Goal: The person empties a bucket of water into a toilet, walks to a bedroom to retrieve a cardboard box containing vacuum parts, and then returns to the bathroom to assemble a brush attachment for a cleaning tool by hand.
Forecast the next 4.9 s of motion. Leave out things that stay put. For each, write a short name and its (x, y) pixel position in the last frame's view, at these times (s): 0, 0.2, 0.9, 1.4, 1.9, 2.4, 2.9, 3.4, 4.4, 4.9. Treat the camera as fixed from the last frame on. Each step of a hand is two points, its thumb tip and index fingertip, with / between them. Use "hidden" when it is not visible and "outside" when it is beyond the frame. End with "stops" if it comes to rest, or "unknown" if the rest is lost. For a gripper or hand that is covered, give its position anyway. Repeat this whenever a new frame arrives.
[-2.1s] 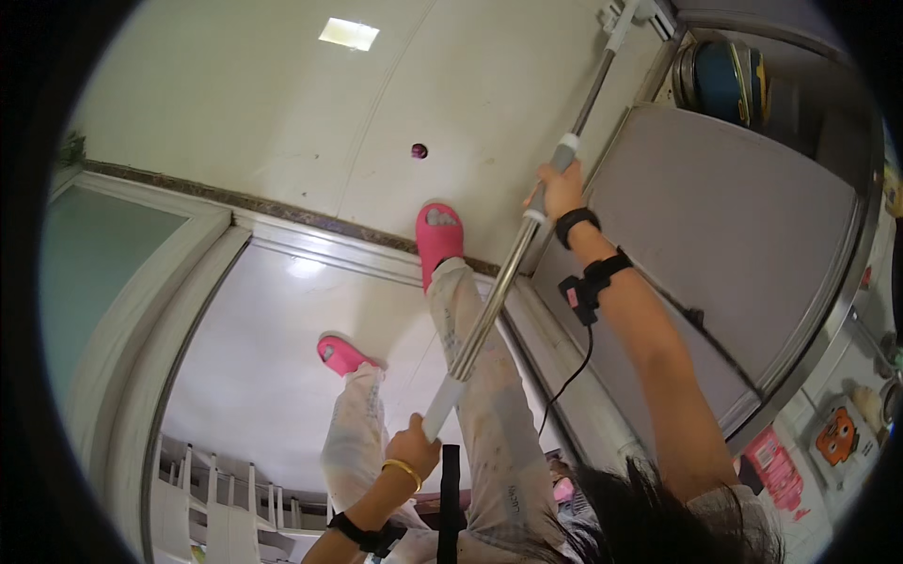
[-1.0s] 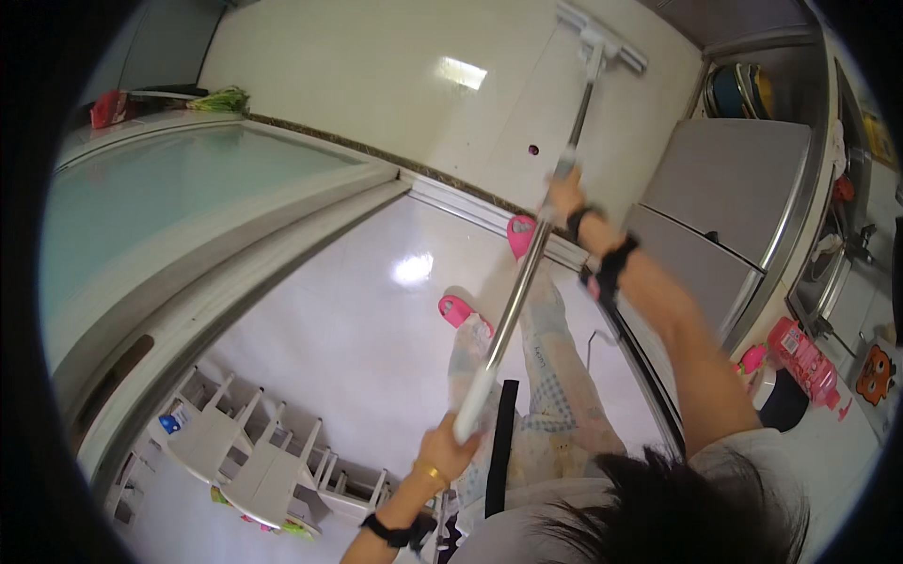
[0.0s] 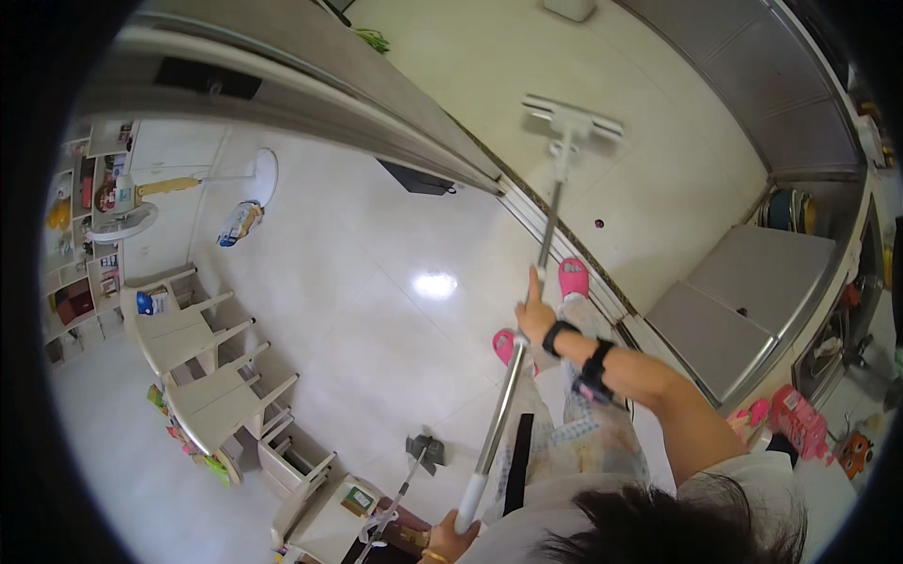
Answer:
white sponge mop with steel pole: (528, 321) (515, 217) (510, 425) (615, 395) (535, 399) (583, 301) (571, 382) (500, 496) (422, 472) outside
left hand: (476, 526)/(460, 512) (522, 440)/(499, 431) outside outside outside outside outside outside unknown
right hand: (520, 306)/(539, 269) (503, 196)/(506, 171) (504, 411)/(509, 410) (609, 314)/(610, 319) (534, 326)/(535, 332) (563, 252)/(564, 261) (536, 331)/(535, 329) (513, 376)/(516, 382) (449, 463)/(446, 460) (583, 556)/(581, 554)

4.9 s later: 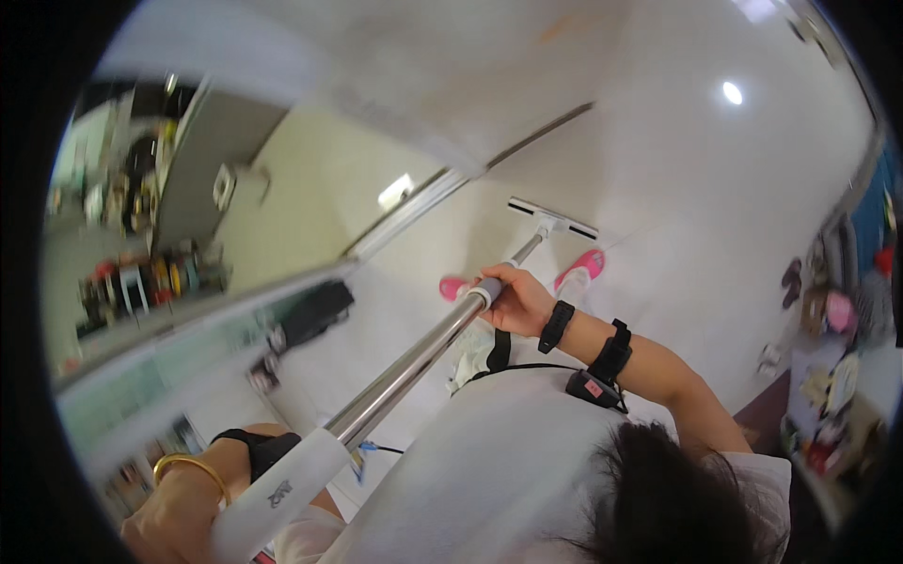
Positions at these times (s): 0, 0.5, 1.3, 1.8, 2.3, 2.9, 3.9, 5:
white sponge mop with steel pole: (480, 296) (769, 110) outside hidden hidden hidden hidden hidden
right hand: (491, 275)/(487, 279) (705, 142)/(702, 142) outside outside outside outside unknown

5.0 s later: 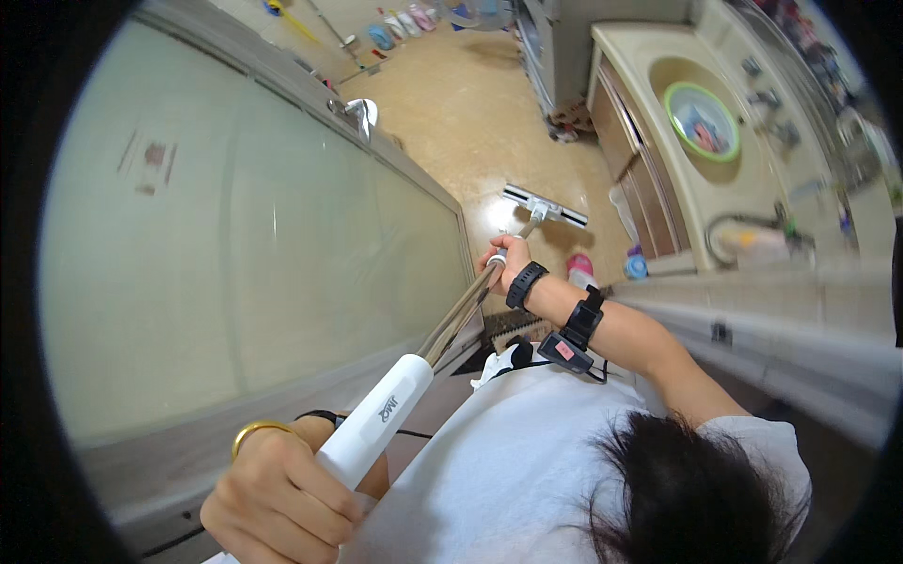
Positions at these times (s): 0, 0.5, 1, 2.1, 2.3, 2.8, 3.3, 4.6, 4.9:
white sponge mop with steel pole: (494, 265) (459, 38) outside (280, 2) outside outside outside outside (335, 2)
left hand: outside/(313, 546) outside outside outside outside outside outside outside outside
right hand: (495, 240)/(495, 247) (462, 115)/(466, 117) (397, 23)/(398, 21) (298, 36)/(300, 35) (299, 24)/(301, 24) (323, 20)/(333, 20) (233, 28)/(232, 30) (320, 28)/(334, 27) (341, 31)/(347, 33)

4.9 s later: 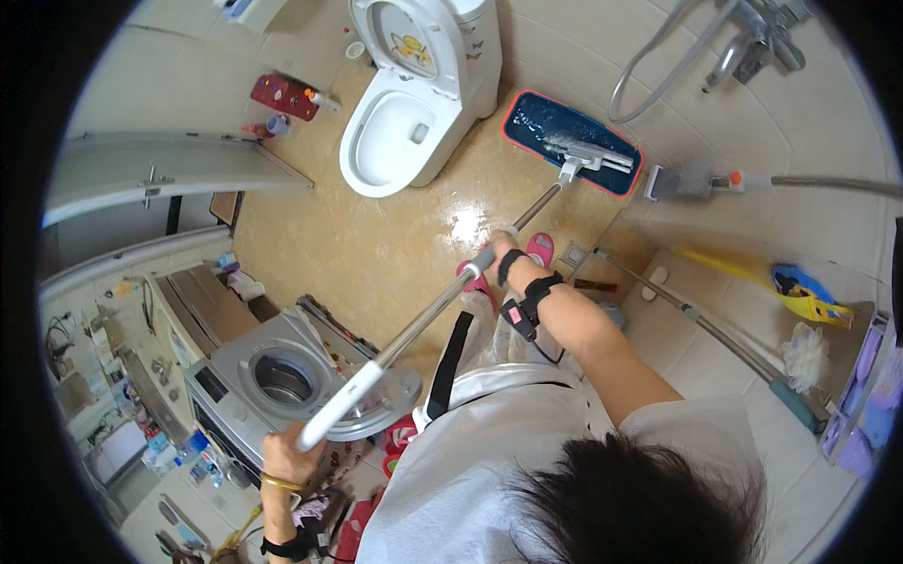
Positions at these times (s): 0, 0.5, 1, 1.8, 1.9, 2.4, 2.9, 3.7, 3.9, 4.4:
white sponge mop with steel pole: (477, 266) (454, 301) (501, 279) (574, 223) (571, 224) (545, 204) (563, 221) (560, 201) (562, 205) (553, 198)
left hand: (320, 441)/(308, 430) (321, 455)/(310, 447) (286, 239)/(305, 246) (571, 215)/(577, 227) (564, 225)/(572, 228) (542, 222)/(556, 229) (563, 217)/(565, 220) (569, 209)/(572, 211) (570, 209)/(571, 212) (556, 214)/(567, 221)
right hand: (494, 228)/(489, 233) (474, 261)/(472, 271) (506, 236)/(505, 257) (581, 154)/(597, 146) (574, 153)/(588, 145) (573, 137)/(595, 129) (582, 137)/(594, 157) (598, 200)/(603, 206) (595, 169)/(602, 170) (570, 126)/(592, 122)

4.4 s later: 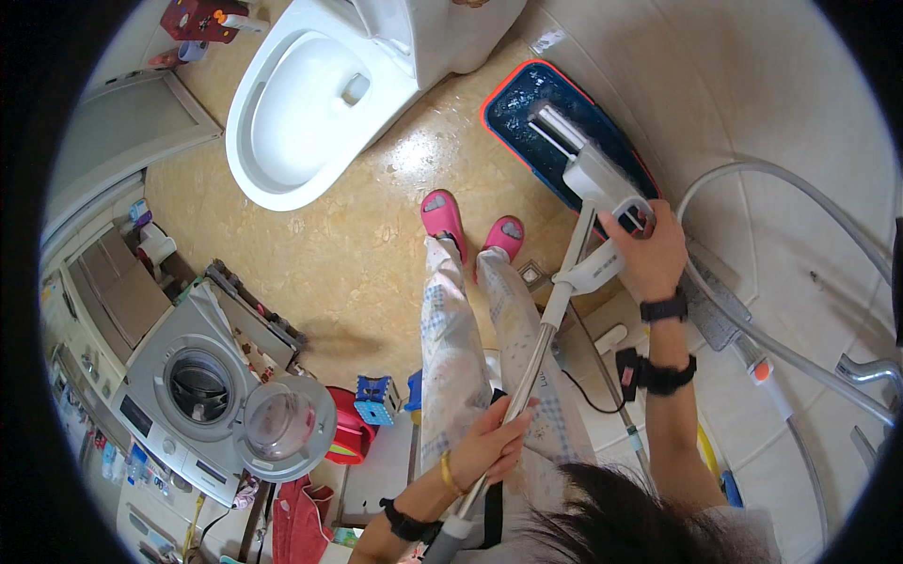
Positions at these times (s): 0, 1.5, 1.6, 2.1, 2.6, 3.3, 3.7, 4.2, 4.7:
white sponge mop with steel pole: (531, 374) (550, 349) (560, 374) (536, 393) (546, 387) (506, 386) (385, 398) (318, 388) (268, 336)
left hand: (526, 415)/(538, 406) (564, 365)/(561, 366) (563, 414)/(558, 413) (542, 431)/(541, 432) (545, 438)/(539, 435) (496, 451)/(493, 443) (352, 446)/(362, 425) (165, 349)/(167, 309) unknown
right hand: (609, 218)/(645, 219) (604, 230)/(615, 220) (600, 211)/(629, 195) (600, 242)/(637, 231) (627, 193)/(634, 217) (615, 202)/(618, 214) (464, 314)/(447, 330) (414, 345)/(403, 346) (306, 332)/(315, 328)

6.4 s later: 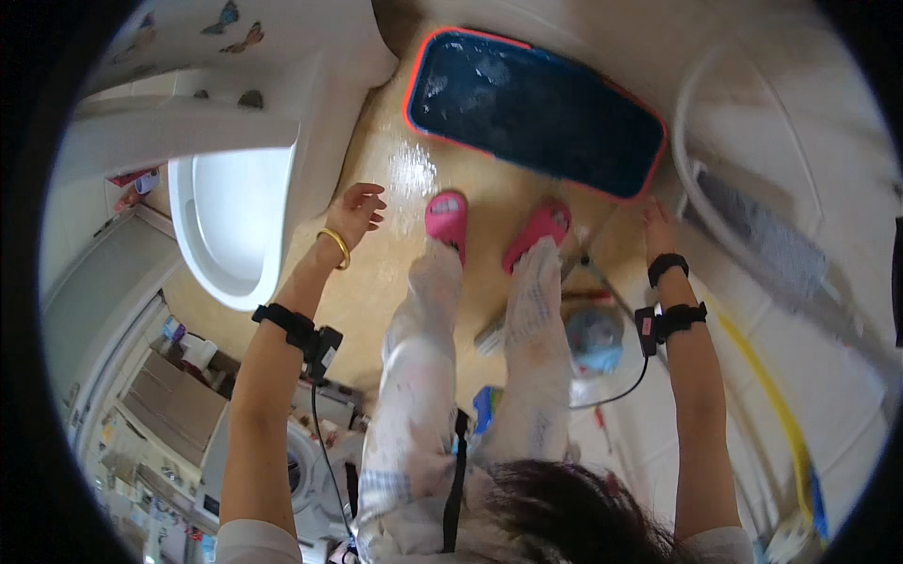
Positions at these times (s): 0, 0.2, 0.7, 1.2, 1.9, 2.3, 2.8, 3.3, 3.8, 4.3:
blue rectangular bucket with orange rim: (535, 113) (535, 113) (500, 179) (473, 263) (455, 265) (453, 274) (460, 284) (464, 297) (433, 222) (282, 88)
left hand: (377, 209)/(380, 201) (399, 181)/(380, 169) (375, 223)/(364, 213) (320, 363)/(310, 350) (290, 388)/(281, 373) (280, 379)/(279, 365) (274, 362)/(279, 350) (250, 337)/(274, 338) (246, 314)/(255, 307) (261, 299)/(265, 312)
right hand: (656, 216)/(649, 215) (702, 180)/(691, 183) (665, 183)/(647, 180) (683, 238)/(665, 239) (660, 250)/(620, 255) (657, 272)/(617, 273) (681, 291)/(634, 300) (660, 419)/(635, 327) unknown

